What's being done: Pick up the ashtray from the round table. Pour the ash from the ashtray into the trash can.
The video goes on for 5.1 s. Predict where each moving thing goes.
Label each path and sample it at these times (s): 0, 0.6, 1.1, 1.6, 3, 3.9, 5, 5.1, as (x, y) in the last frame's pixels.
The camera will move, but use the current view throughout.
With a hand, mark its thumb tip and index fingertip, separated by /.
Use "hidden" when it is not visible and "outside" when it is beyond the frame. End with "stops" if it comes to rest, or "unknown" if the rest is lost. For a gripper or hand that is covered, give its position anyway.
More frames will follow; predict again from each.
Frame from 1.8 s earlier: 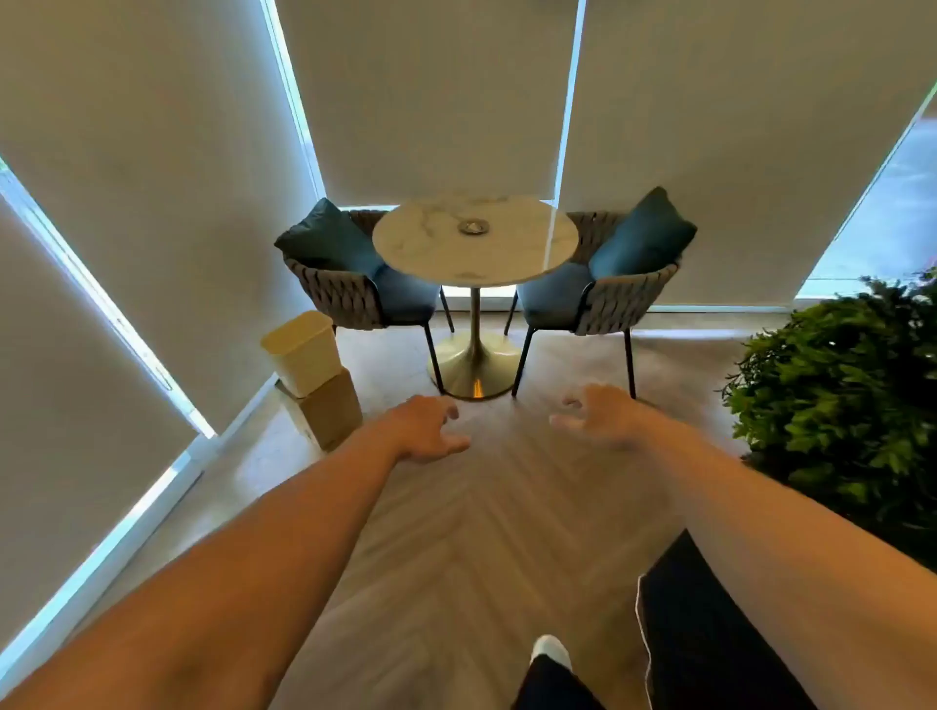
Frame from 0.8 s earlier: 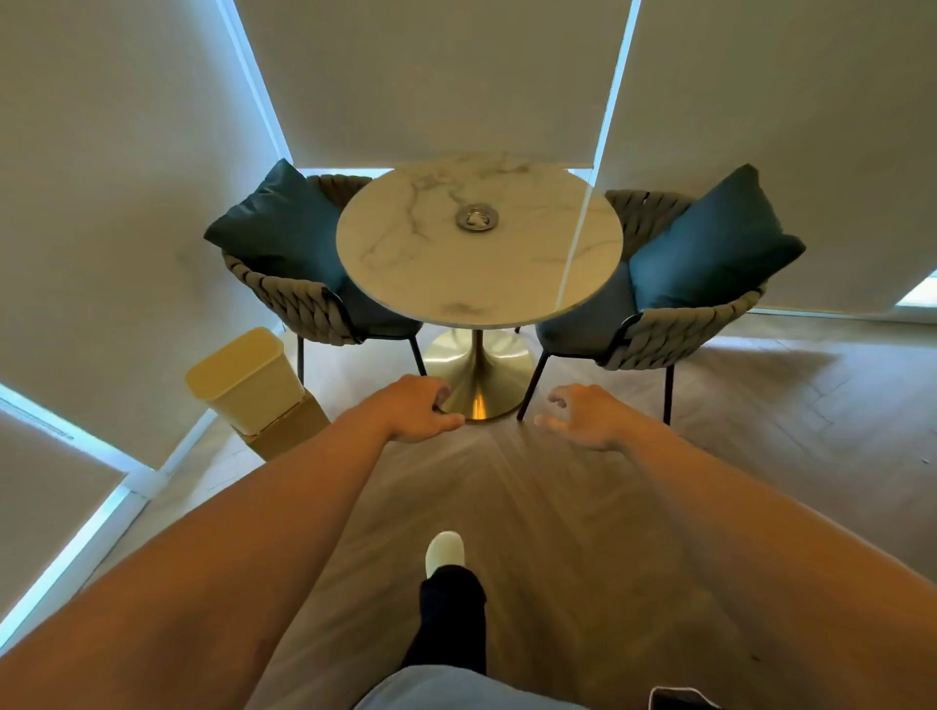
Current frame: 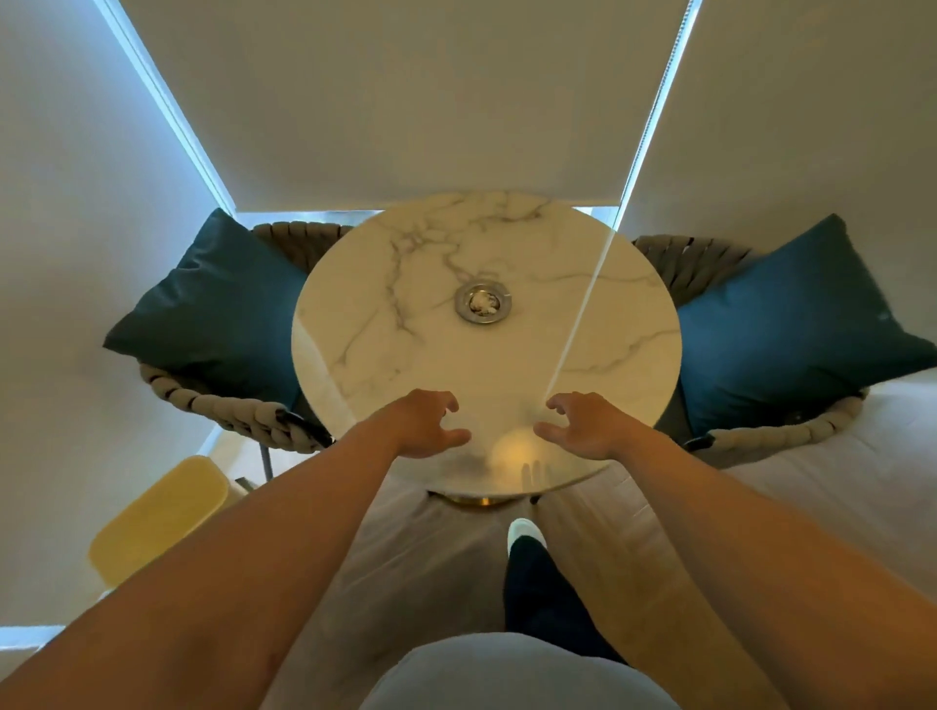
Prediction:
round metal ashtray: (483, 302) (483, 302) (483, 302) (484, 300) (464, 301) (357, 422) (65, 472) (61, 461)
left hand: (470, 436)/(454, 409) (475, 325)/(457, 316) (467, 311)/(446, 286) (482, 321)/(468, 276) (451, 337)/(441, 265) (384, 468)/(296, 405) (72, 509)/outside (71, 496)/outside
right hand: (532, 426)/(550, 404) (525, 312)/(535, 307) (509, 292)/(520, 296) (514, 294)/(512, 298) (502, 289)/(498, 300) (386, 379)/(390, 397) (99, 430)/(105, 442) (95, 423)/(99, 434)

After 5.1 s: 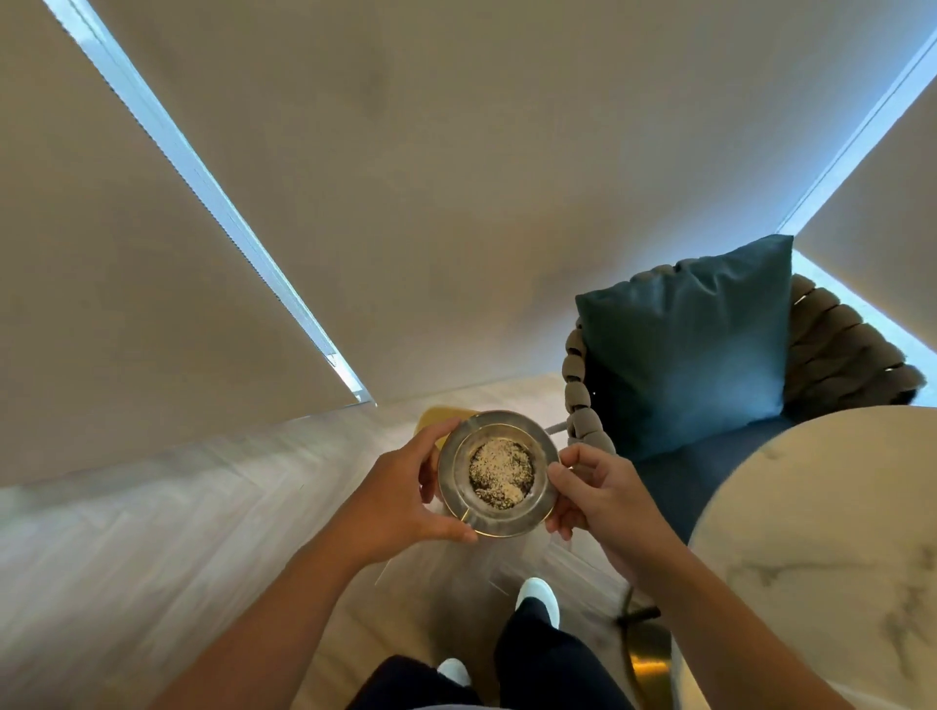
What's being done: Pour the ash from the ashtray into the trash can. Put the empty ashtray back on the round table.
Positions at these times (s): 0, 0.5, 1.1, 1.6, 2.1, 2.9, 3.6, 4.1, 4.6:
round metal ashtray: (499, 473) (500, 453) (494, 436) (475, 447) (494, 442) (487, 444) (460, 448) (453, 506) outside
left hand: (482, 540)/(469, 422) (447, 480)/(456, 410) (433, 481)/(439, 402) (431, 481)/(438, 401) (433, 483)/(438, 402) (463, 469)/(467, 410) (446, 483)/(453, 419) (427, 561)/(457, 456) outside
right hand: (548, 468)/(540, 478) (530, 457)/(523, 461) (514, 445)/(512, 447) (492, 473)/(491, 462) (509, 452)/(508, 454) (506, 458)/(508, 458) (477, 454)/(494, 427) (431, 542)/(491, 469) outside

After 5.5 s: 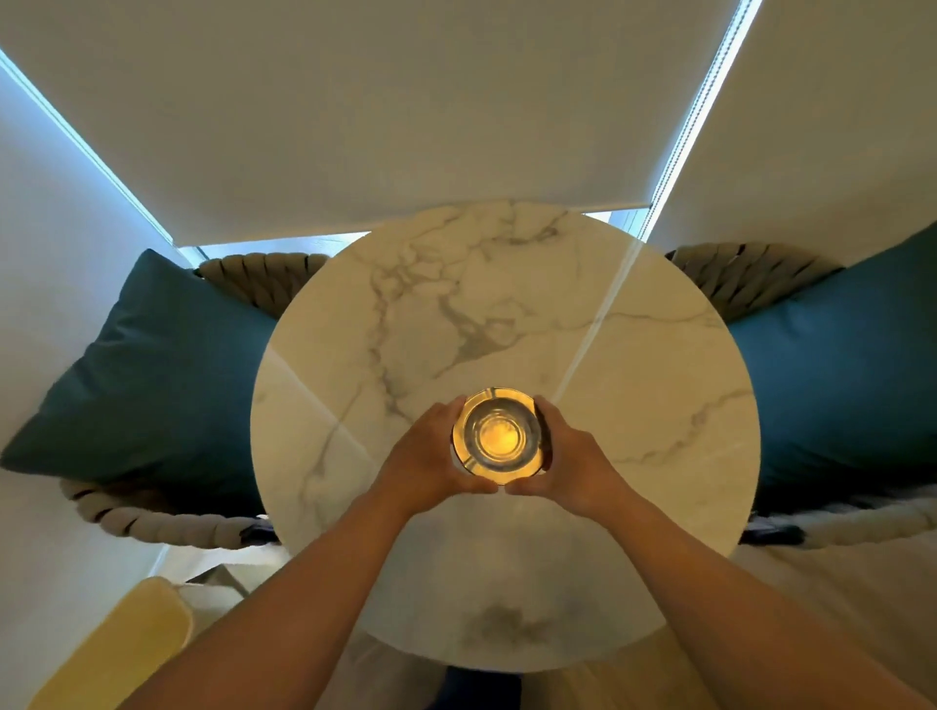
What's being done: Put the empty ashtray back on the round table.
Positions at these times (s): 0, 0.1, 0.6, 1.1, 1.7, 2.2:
round metal ashtray: (499, 435) (495, 408) (494, 374) stops
left hand: (498, 494)/(485, 403) (495, 459)/(481, 378) (493, 410)/(475, 351) (486, 409)/(463, 357) stops
right hand: (505, 494)/(528, 397) (497, 459)/(525, 377) (494, 411)/(522, 355) (508, 402)/(525, 353) (507, 409)/(531, 372) (500, 402)/(520, 360)

